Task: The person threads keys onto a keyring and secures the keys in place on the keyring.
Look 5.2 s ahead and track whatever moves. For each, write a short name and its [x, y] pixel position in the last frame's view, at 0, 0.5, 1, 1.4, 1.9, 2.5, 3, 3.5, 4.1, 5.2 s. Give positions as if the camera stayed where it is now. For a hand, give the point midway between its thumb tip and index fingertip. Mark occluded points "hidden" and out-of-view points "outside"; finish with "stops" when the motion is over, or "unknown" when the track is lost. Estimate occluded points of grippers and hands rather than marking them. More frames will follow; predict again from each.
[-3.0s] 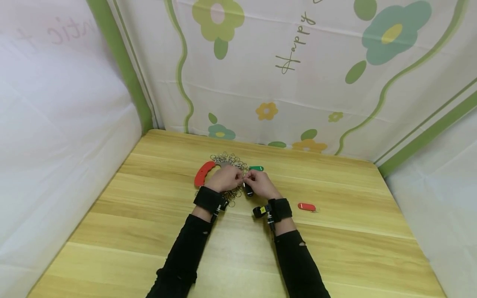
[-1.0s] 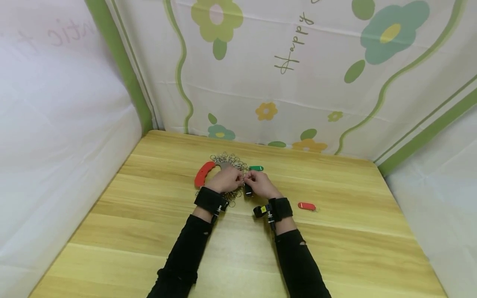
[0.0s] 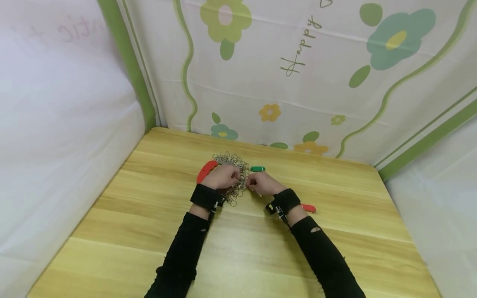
key with red tag: [309, 209] [309, 209] hidden hidden hidden [309, 208] [307, 207] [306, 206] [300, 202] [277, 192]
left hand: [237, 181] [230, 184] [232, 188] [236, 190] [234, 192] [236, 192] [237, 192] [238, 192] [237, 196] [243, 188]
right hand: [248, 188] [250, 186] [268, 189] [288, 197] [300, 205] [316, 212] [317, 212] [315, 211] [310, 204] [279, 189]

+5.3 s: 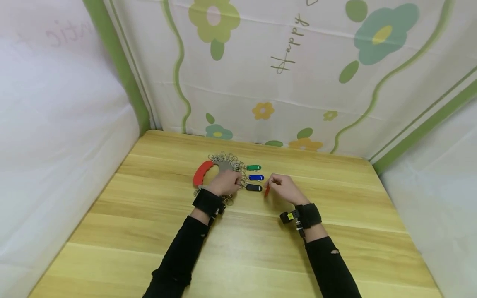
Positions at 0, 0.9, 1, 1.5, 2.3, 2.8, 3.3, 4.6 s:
key with red tag: [268, 190] [259, 195] [258, 195] [250, 191] [249, 192] stops
right hand: [270, 187] [253, 189] [252, 190] [244, 186] [239, 188] stops

